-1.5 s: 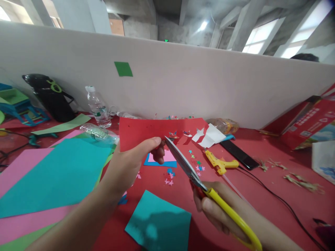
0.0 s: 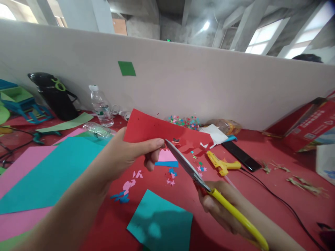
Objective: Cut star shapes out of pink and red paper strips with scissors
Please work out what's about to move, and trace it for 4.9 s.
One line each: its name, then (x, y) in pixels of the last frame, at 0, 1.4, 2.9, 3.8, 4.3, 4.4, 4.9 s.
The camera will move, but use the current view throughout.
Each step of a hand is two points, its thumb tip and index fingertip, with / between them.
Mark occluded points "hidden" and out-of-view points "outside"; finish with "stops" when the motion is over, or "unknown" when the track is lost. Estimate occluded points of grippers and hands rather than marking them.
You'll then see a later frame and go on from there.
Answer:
red paper strip: (165, 132) (169, 128) (174, 124) (177, 124) (172, 128) (171, 128) (166, 130)
yellow-handled scissors: (205, 188) (206, 178) (205, 180) (208, 176) (201, 184) (201, 185) (206, 184)
left hand: (162, 139)/(160, 149) (157, 135)/(155, 136) (172, 138)/(170, 139) (164, 134)/(158, 127) (170, 136)/(172, 145) (169, 136)/(172, 147) (165, 136)/(160, 158)
right hand: (197, 197)/(211, 210) (199, 184)/(215, 204) (204, 182)/(202, 201) (205, 177)/(208, 201) (196, 187)/(202, 208) (197, 188)/(202, 208) (203, 188)/(207, 203)

